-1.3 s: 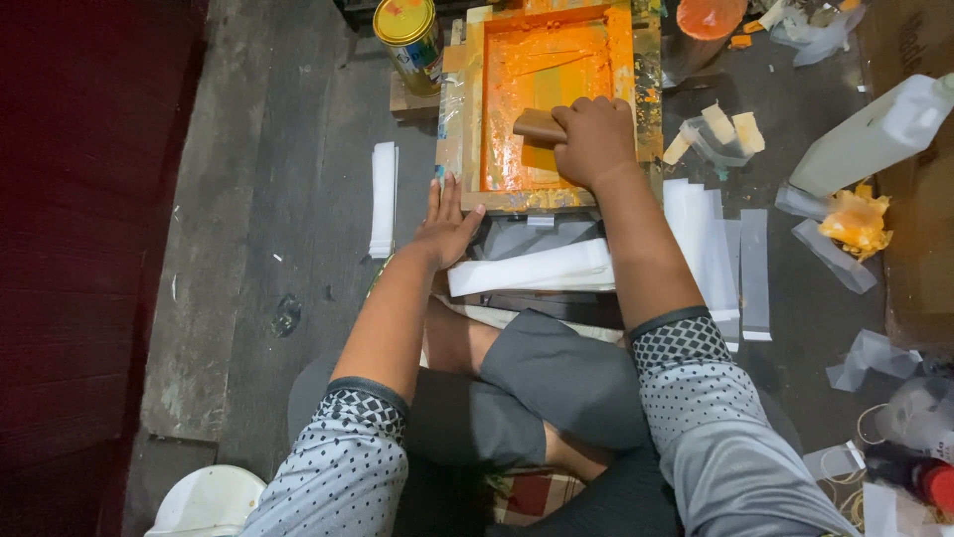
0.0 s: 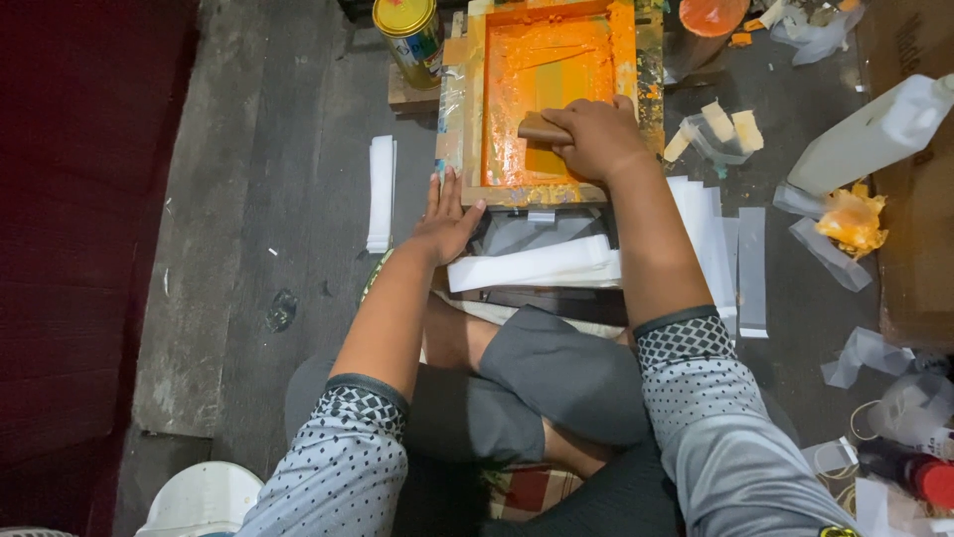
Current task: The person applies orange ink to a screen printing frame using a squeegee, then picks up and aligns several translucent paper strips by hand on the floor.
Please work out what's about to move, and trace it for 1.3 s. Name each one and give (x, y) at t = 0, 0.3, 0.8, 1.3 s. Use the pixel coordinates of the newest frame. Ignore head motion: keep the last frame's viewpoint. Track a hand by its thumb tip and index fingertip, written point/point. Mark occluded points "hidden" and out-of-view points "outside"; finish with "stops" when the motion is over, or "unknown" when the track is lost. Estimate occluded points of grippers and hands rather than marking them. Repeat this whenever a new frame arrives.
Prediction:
wooden squeegee: (550, 131) (551, 166) (548, 130) (552, 155)
right hand: (564, 142)/(543, 114) (567, 180)/(542, 167) (563, 144)/(542, 120) (562, 174)/(543, 153)

